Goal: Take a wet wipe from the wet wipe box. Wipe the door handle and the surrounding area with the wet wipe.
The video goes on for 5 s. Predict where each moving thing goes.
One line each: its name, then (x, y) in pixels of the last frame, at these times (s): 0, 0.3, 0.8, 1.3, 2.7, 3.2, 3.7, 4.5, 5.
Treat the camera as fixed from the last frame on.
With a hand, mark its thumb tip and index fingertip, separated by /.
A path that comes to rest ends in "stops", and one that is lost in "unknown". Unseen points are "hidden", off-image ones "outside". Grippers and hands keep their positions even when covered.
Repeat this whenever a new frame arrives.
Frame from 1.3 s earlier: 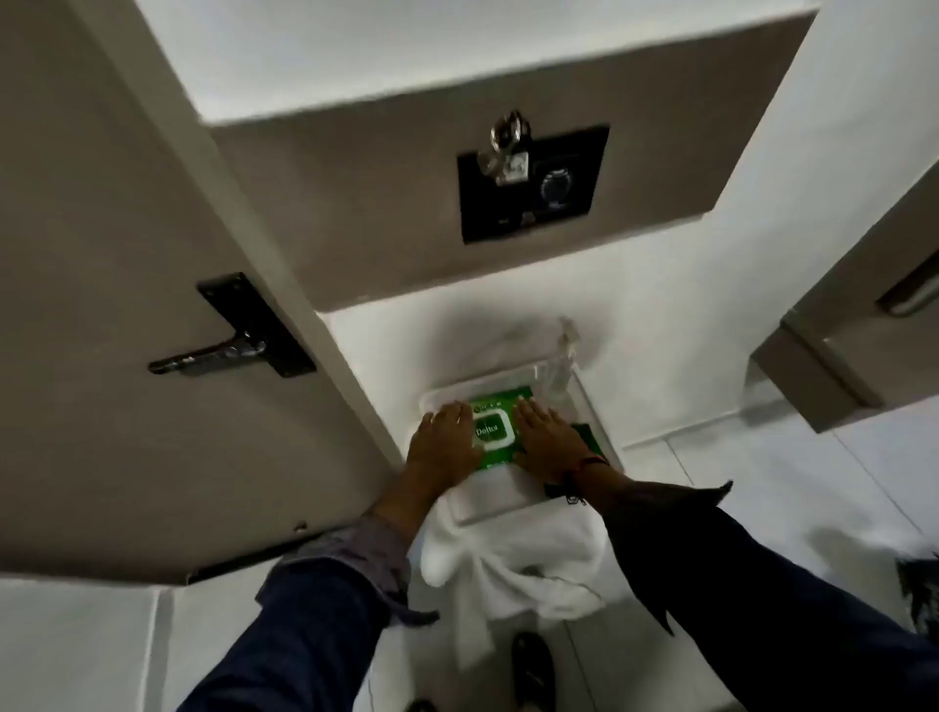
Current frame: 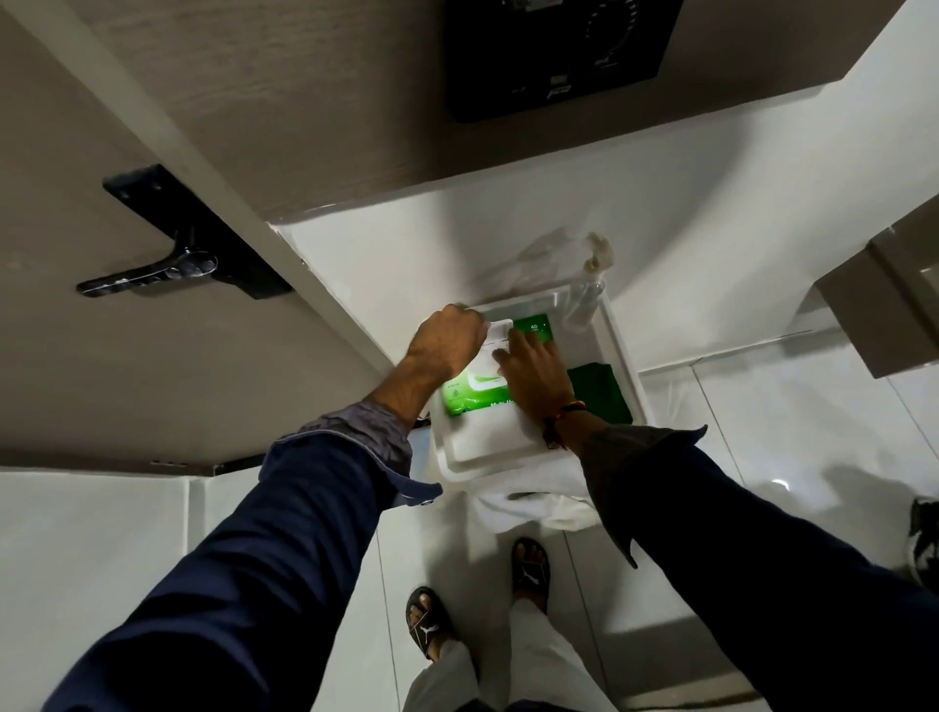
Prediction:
white wet wipe: hidden hidden (414, 397) (408, 416) (153, 333) (165, 269) (173, 268) (174, 275) (196, 262)
green Dettol wet wipe pack with flip lid: (496, 367) (495, 367) (497, 369) (482, 391) (348, 441) stops
left hand: (483, 318)/(471, 326) (484, 333)/(473, 347) (469, 391)/(480, 374) (442, 329)/(438, 364) (110, 325)/(115, 319) (144, 308)/(143, 248) (159, 309)/(187, 259) (166, 310)/(186, 271) (199, 310)/(209, 255)
right hand: (509, 364)/(504, 356) (514, 380)/(503, 373) (524, 408)/(507, 379) (473, 360)/(473, 364) (192, 318)/(194, 325) (184, 252)/(194, 262) (204, 152)/(175, 20) (204, 158)/(185, 43) (201, 161)/(182, 51)

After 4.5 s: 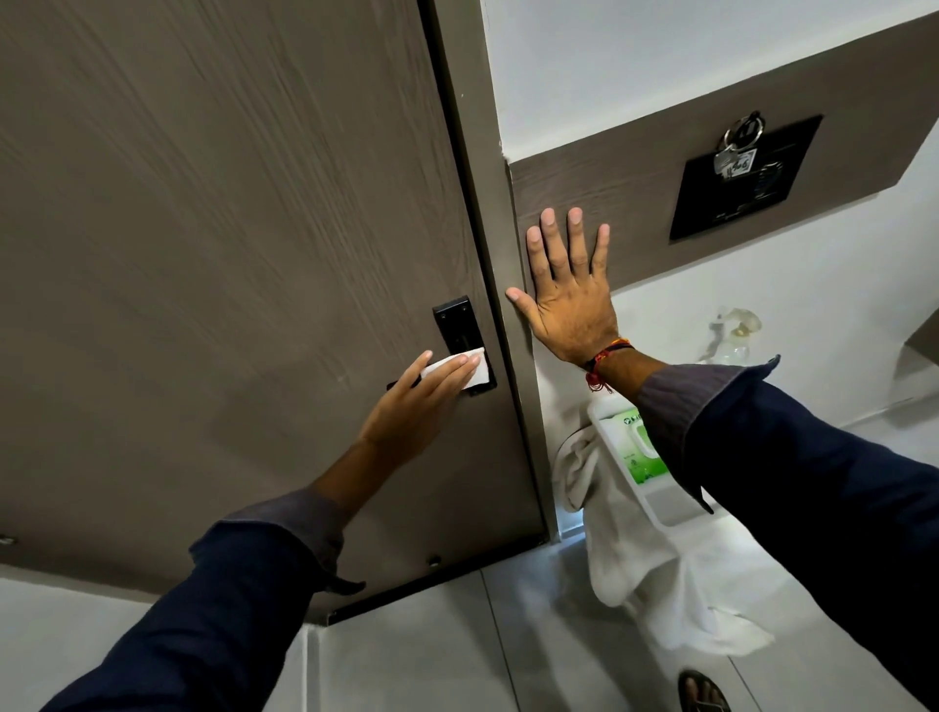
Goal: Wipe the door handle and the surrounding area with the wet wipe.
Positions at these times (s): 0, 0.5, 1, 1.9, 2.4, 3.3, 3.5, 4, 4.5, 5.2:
white wet wipe: (461, 368) (472, 359) (461, 357) (410, 375) (404, 373) (392, 379) (422, 366) (388, 382) (417, 372) (448, 368)
left hand: (449, 396)/(473, 363) (467, 395)/(483, 352) (496, 397)/(454, 354) (469, 395)/(399, 377) (457, 356)/(397, 381) (435, 352)/(394, 391) (461, 359)/(428, 382) (431, 376)/(377, 378) (470, 378)/(410, 367) (460, 405)/(447, 362)
right hand: (508, 286)/(542, 222) (505, 288)/(539, 226) (509, 289)/(544, 225) (508, 289)/(540, 225) (513, 295)/(539, 231) (523, 288)/(540, 229) (524, 289)/(540, 230) (516, 291)/(531, 233) (531, 286)/(545, 231) (476, 364)/(472, 379)

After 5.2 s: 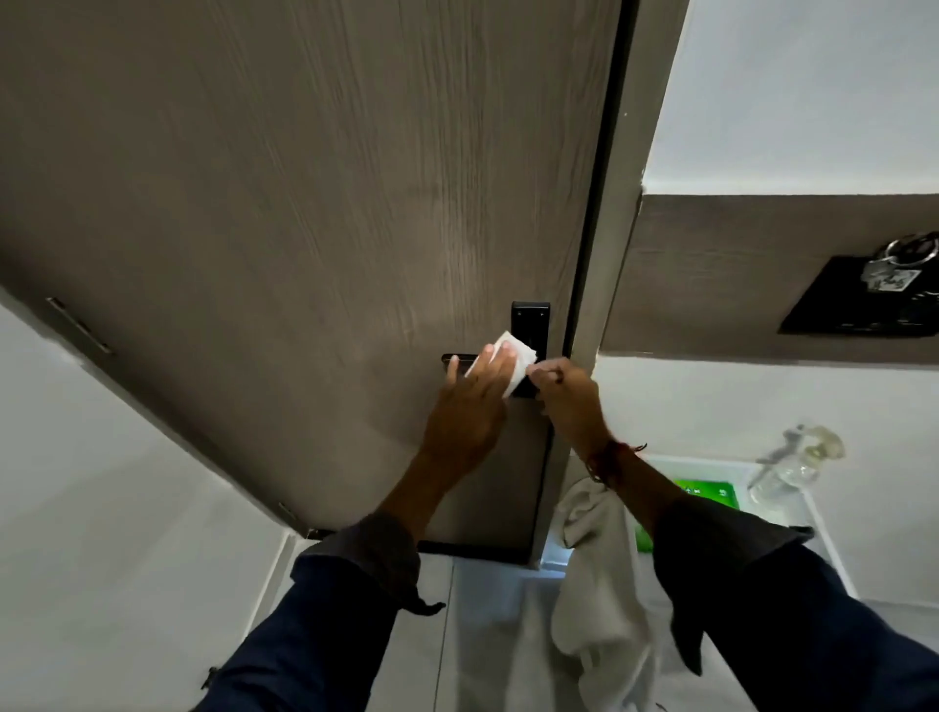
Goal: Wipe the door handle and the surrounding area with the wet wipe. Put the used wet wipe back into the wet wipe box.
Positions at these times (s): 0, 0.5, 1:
white wet wipe: (506, 361) (523, 377) (672, 516)
left hand: (503, 399)/(508, 355) (483, 389)/(474, 376) (646, 522)/(643, 514)
right hand: (534, 368)/(525, 380) (531, 387)/(532, 382) (696, 525)/(698, 519)

